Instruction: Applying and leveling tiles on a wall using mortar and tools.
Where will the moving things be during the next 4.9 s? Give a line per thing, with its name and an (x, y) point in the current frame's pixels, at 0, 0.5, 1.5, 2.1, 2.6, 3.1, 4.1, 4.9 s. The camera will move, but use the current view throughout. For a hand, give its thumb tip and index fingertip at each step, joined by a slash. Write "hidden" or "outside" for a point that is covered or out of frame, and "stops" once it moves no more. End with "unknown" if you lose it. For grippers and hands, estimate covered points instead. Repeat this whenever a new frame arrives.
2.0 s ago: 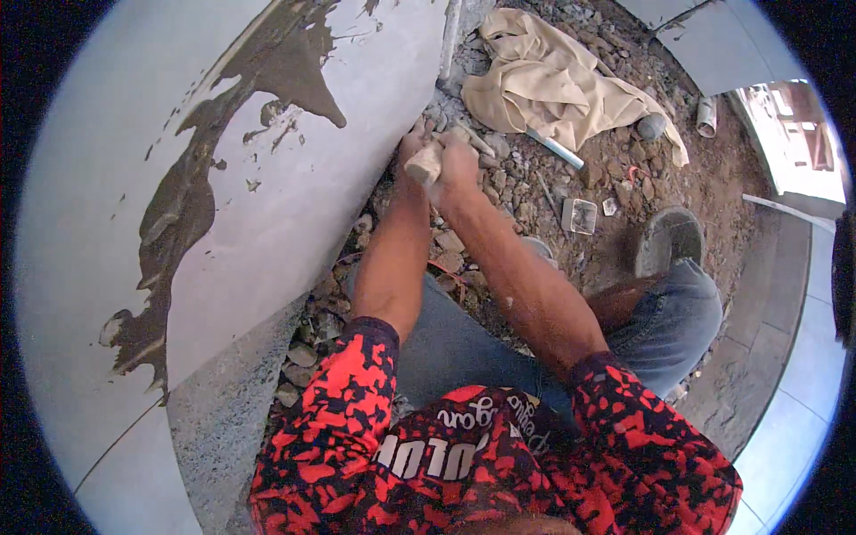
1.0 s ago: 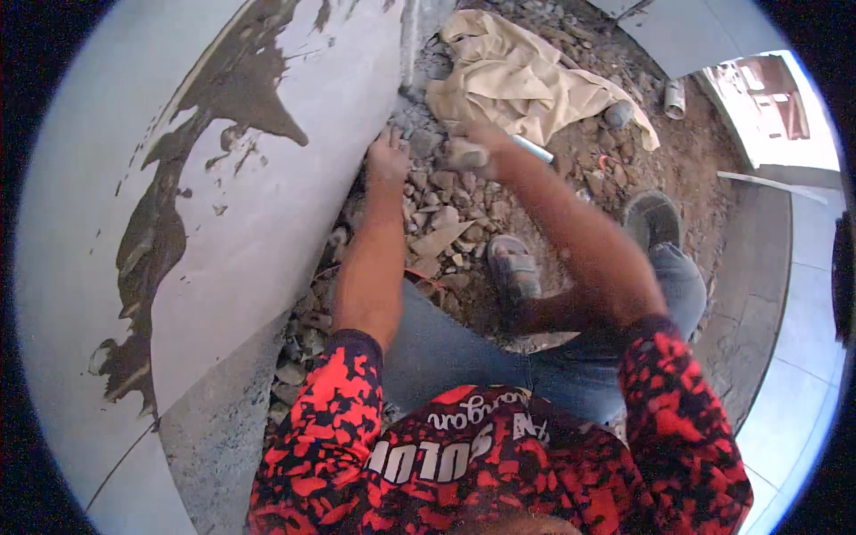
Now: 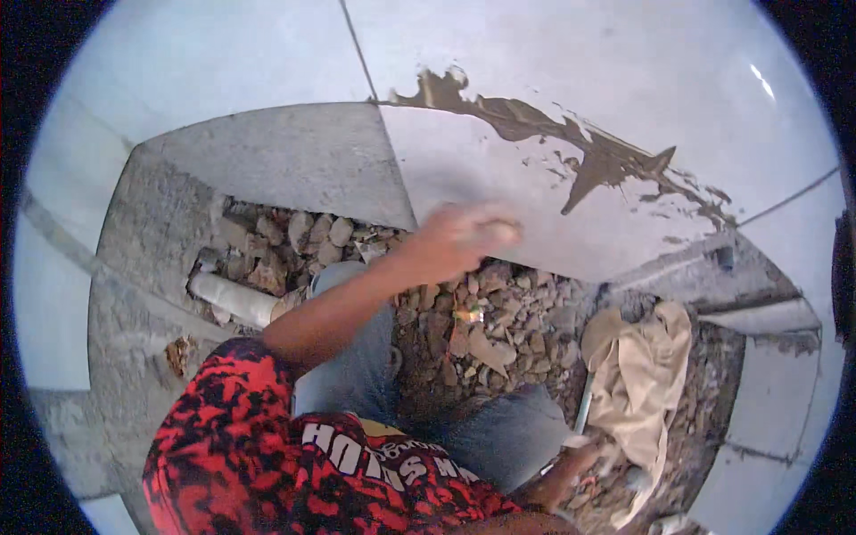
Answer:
hammer with wooden handle: (588, 452) (661, 373) (466, 330) (485, 325) (539, 341) (522, 344) (460, 303) (496, 321)
left hand: (506, 237)/(509, 230) (400, 128)/(383, 124) (404, 121)/(387, 124) (404, 119)/(389, 122) (403, 122)/(380, 109) (404, 125)/(382, 114) (399, 108)/(393, 126) (383, 101)/(383, 120)
right hand: (593, 439)/(600, 436) (655, 393)/(658, 377) (456, 377)/(441, 368) (470, 374)/(453, 368) (515, 383)/(504, 369) (503, 382)/(495, 367) (444, 376)/(423, 364) (477, 382)/(471, 362)

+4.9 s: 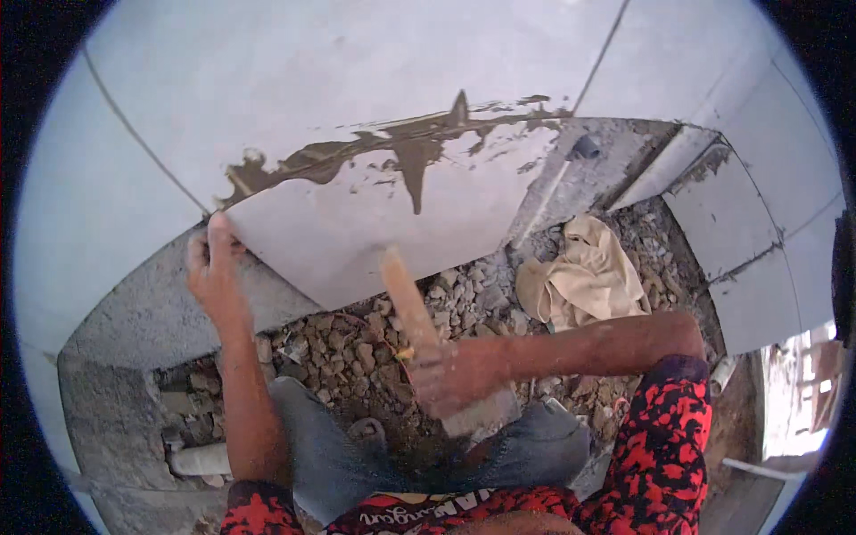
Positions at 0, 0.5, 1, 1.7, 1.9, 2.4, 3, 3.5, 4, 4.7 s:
hammer with wooden handle: (428, 341) (470, 309) (501, 302) (513, 304) (518, 298) (511, 312) (507, 302) (460, 343) (504, 325) hidden
right hand: (449, 401)/(432, 387) (489, 385)/(463, 369) (508, 380)/(491, 371) (527, 385)/(505, 369) (536, 374)/(513, 360) (531, 372)/(516, 356) (513, 380)/(501, 364) (465, 391)/(450, 381) (485, 372)/(473, 364) (514, 350)/(514, 339)

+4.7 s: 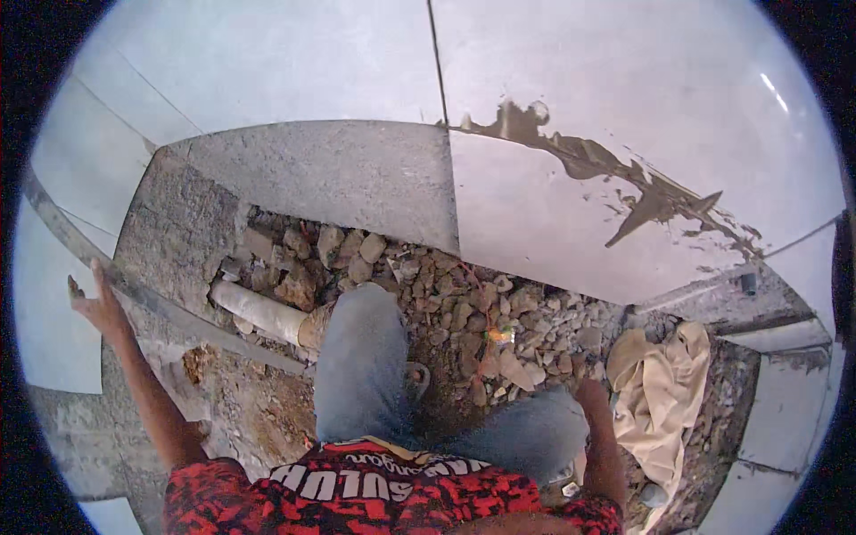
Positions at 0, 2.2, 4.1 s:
long metal straightedge: (134, 288) (510, 4) outside
right hand: (572, 393)/(578, 384) (487, 335)/(488, 319) (470, 282)/(472, 268)

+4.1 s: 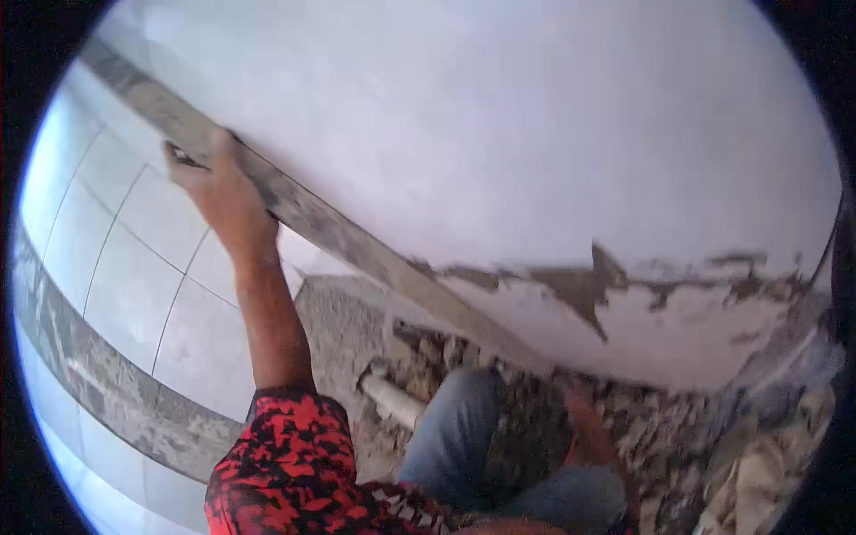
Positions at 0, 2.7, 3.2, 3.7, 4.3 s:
long metal straightedge: (288, 201) (421, 200) (441, 330) (642, 399) (694, 395)
left hand: (239, 123)/(196, 135) (258, 303)/(303, 244) (502, 460)/(549, 458) (442, 374)/(474, 371) (530, 378)/(553, 379)

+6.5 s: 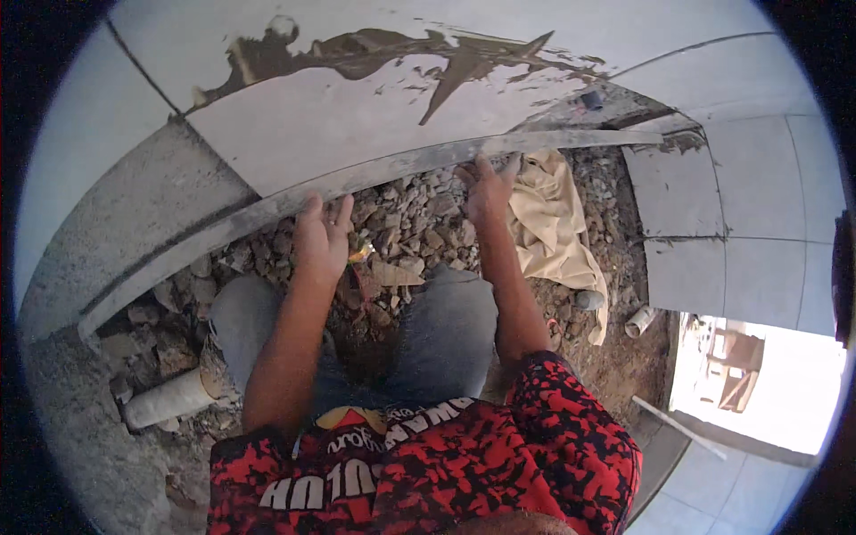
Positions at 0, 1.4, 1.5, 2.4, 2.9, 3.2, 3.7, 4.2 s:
long metal straightedge: (374, 171) (307, 188) (309, 185) (375, 234) (411, 147) (748, 185) (771, 269) (781, 259)
left hand: (314, 198)/(315, 194) (336, 185)/(336, 183) (337, 186)/(337, 184) (364, 271)/(381, 232) (341, 267)/(358, 210) (355, 196)/(362, 180) (354, 183)/(354, 181) (396, 185)/(393, 187)
right hand: (480, 160)/(515, 150) (476, 151)/(475, 148) (471, 165)/(478, 156) (538, 199)/(575, 177) (599, 189)/(620, 166) (731, 194)/(739, 193) (804, 262)/(795, 259) (818, 246)/(807, 242)

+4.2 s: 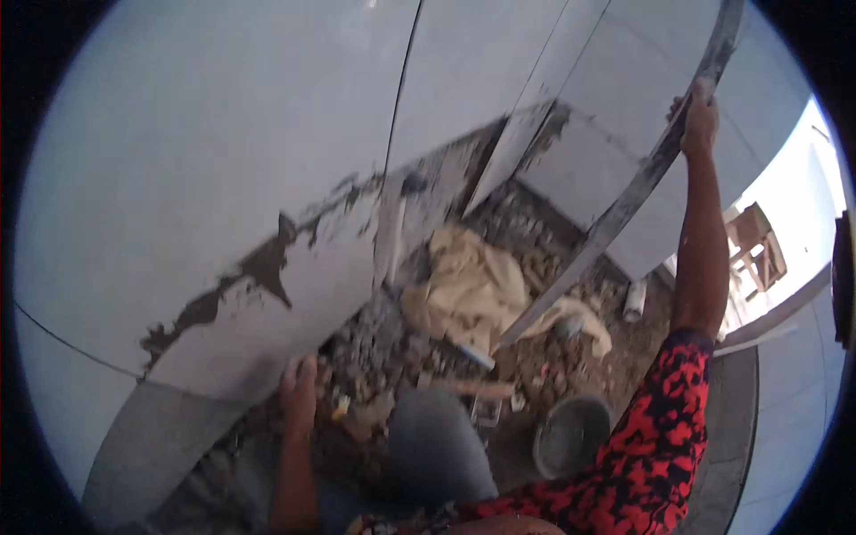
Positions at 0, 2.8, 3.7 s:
long metal straightedge: (673, 140) (595, 227) (595, 227)
right hand: (697, 81)/(688, 92) (455, 250)/(452, 229) (482, 278)/(480, 277)

